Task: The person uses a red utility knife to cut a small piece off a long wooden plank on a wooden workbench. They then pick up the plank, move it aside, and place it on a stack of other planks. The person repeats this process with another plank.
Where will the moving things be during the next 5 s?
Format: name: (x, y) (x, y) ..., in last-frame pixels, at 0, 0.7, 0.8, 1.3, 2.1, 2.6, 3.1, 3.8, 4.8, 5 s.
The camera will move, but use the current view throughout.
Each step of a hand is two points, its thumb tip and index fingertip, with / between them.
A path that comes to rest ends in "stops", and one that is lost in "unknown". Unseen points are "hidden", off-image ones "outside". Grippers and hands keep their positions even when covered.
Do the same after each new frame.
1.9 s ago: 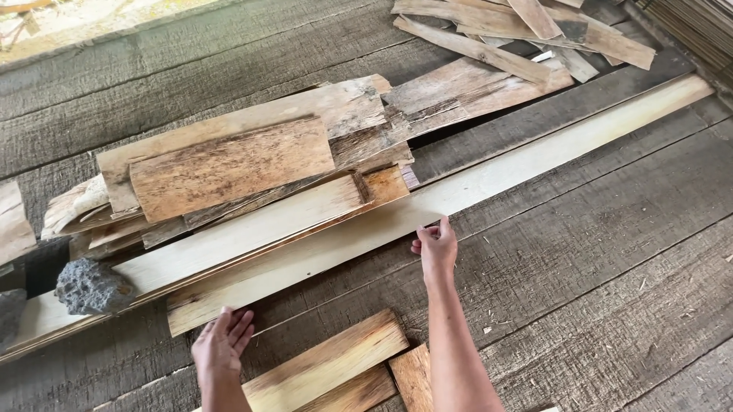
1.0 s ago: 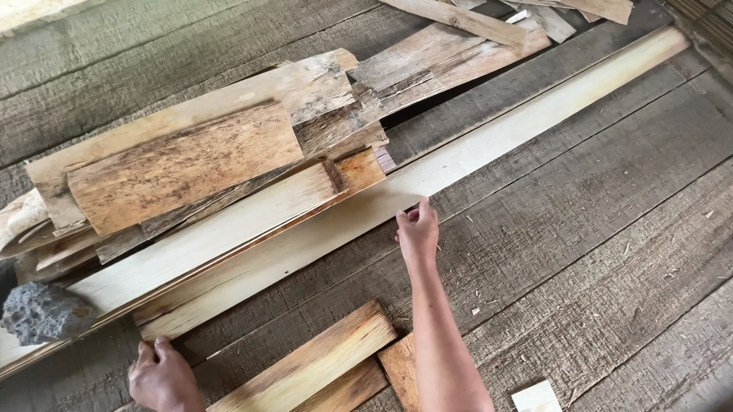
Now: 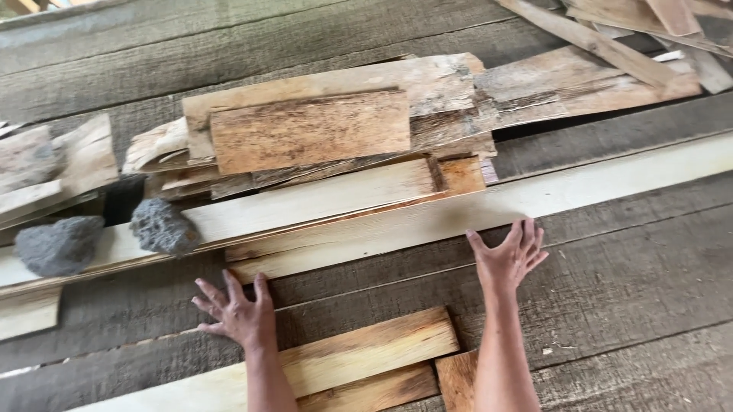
long pale wood strip: (510, 203) (518, 197) (520, 198) (488, 193) stops
long pale wood strip with brownish ends: (309, 366) (309, 366) (309, 366) (309, 366) (309, 366) outside outside outside outside outside
left hand: (260, 273)/(224, 270) (272, 264)/(227, 263) (273, 262)/(227, 253) (280, 299)/(248, 276) outside outside outside outside outside outside
right hand: (466, 233)/(521, 219) (465, 232)/(512, 211) (465, 231)/(512, 210) (465, 263)/(489, 237) (352, 394)/(350, 352) (280, 397)/(291, 340) outside/(298, 410) outside outside outside

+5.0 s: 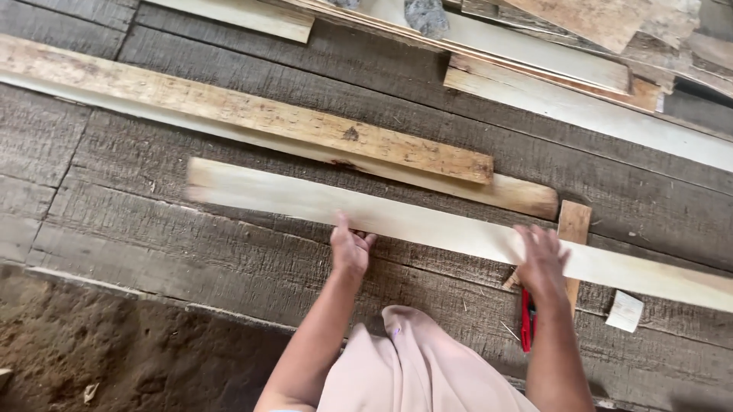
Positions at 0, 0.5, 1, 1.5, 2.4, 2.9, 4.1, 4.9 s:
long pale wood strip with brownish ends: (481, 238) (488, 239) (474, 231) (411, 216) (455, 102) outside (399, 214) (199, 240)
left hand: (338, 213)/(348, 218) (331, 213)/(345, 214) (274, 204)/(297, 199) (317, 216)/(338, 209) (418, 240)/(425, 235) (474, 282)/(474, 255) (269, 205)/(279, 209) (165, 222)/(150, 200)
right hand: (527, 270)/(516, 228) (529, 263)/(534, 235) (519, 259)/(525, 220) (443, 250)/(438, 207) (525, 179)/(525, 176) outside (395, 233)/(393, 230) (233, 245)/(235, 233)

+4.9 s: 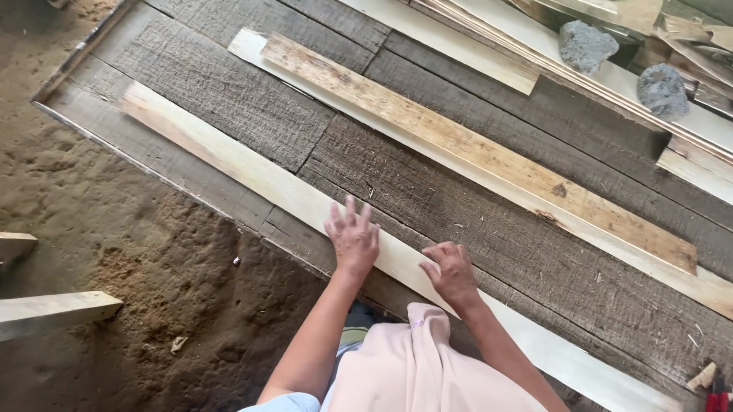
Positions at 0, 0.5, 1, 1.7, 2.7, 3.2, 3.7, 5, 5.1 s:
long pale wood strip with brownish ends: (384, 250) (380, 249) (380, 251) (446, 248) (460, 257) (470, 258) stops
short brown wooden block: outside outside outside outside outside (587, 297) (585, 310) (578, 312) (576, 312)
red utility knife: (717, 401) (717, 401) (717, 401) (717, 401) outside (602, 351) (610, 362) (616, 314) (617, 314)
left hand: (376, 229)/(368, 207) (377, 235)/(375, 220) (429, 307)/(447, 272) (531, 307)/(536, 276) (569, 319)/(583, 286) (575, 316)/(588, 294) (589, 332)/(593, 298) (581, 333)/(598, 299) (578, 331)/(597, 300)
right hand: (421, 264)/(423, 253) (442, 308)/(439, 280) (463, 322)/(477, 297) (679, 396)/(699, 385) outside (575, 352)/(610, 337) (585, 358)/(609, 342) (607, 322)/(606, 319) (605, 322)/(604, 319)

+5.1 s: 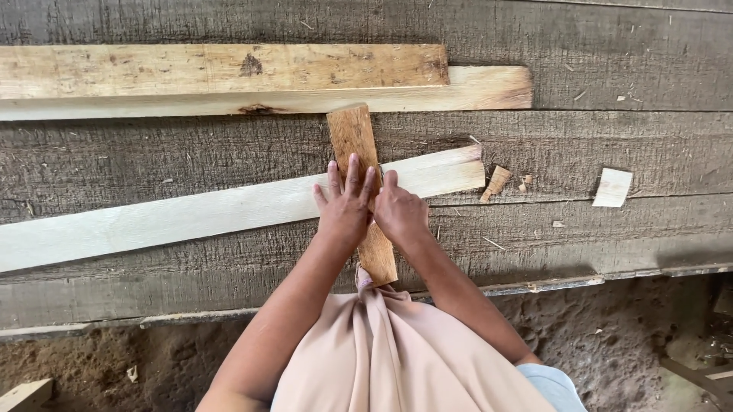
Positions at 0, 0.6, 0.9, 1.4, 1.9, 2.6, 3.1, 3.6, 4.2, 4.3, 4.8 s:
red utility knife: (383, 183) (406, 256) (419, 296) (409, 255) (412, 262) (413, 262) (410, 245) (412, 269) (413, 293) (413, 292) (394, 228)
right hand: (382, 194)/(384, 190) (391, 236)/(391, 235) (392, 230)/(399, 228) (387, 189)/(388, 189) (382, 212)/(389, 210) (393, 205)/(397, 205) (379, 193)/(387, 192) (384, 219)/(391, 218) (393, 241)/(394, 240) (390, 237)/(392, 237) (392, 235)/(399, 237)

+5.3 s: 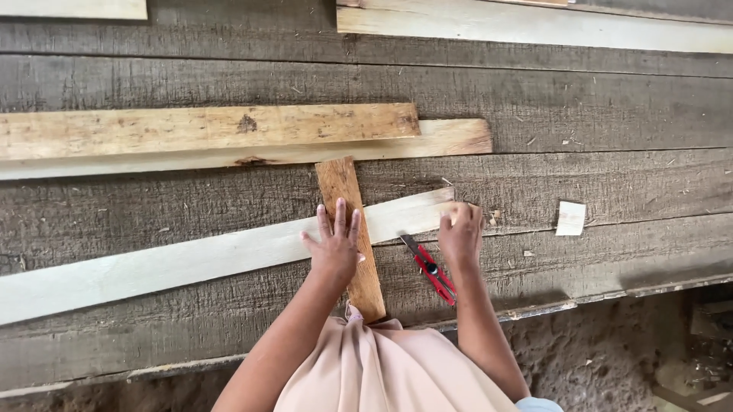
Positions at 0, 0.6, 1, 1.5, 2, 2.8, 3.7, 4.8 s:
long pale wood strip with brownish ends: (200, 257) (200, 257) (200, 257) (200, 257) (200, 257) (200, 257) (124, 347) outside
short brown wooden block: (352, 238) (351, 238) (352, 237) (352, 237) (351, 236) (351, 237) (394, 214) (435, 183)
red utility knife: (432, 270) (432, 270) (428, 270) (379, 224) (370, 228) (370, 228) (434, 239) (425, 237)
small pale wood offcut: (410, 214) (404, 225) (464, 200) stops
left hand: (359, 258)/(355, 216) (358, 258)/(355, 216) (358, 257)/(355, 215) (357, 255)/(357, 214) (355, 256)/(356, 212) (355, 255)/(356, 213) (285, 260)/(297, 228) (125, 290)/(106, 304)
right hand: (446, 218)/(449, 212) (427, 209)/(429, 213) (415, 273)/(432, 263) (376, 236)/(386, 227) (372, 252)/(379, 223) (368, 246)/(376, 221) (390, 241)/(400, 208) (351, 228)/(373, 232)

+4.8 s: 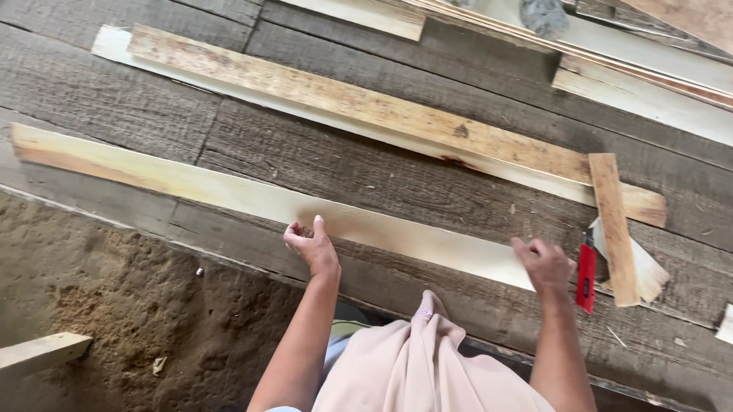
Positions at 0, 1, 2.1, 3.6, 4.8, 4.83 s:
long pale wood strip with brownish ends: (281, 206) (278, 209) (41, 172) (28, 179) (48, 181) (51, 180)
left hand: (318, 219)/(297, 226) (300, 229)/(291, 210) (150, 200)/(146, 178) (123, 207)/(132, 191) (133, 207)/(137, 193) (136, 207)/(139, 193)
right hand: (509, 243)/(524, 254) (342, 254)/(340, 216) (172, 225)/(159, 192) (178, 213)/(175, 199) (204, 223)/(208, 215) (205, 222)/(209, 214)

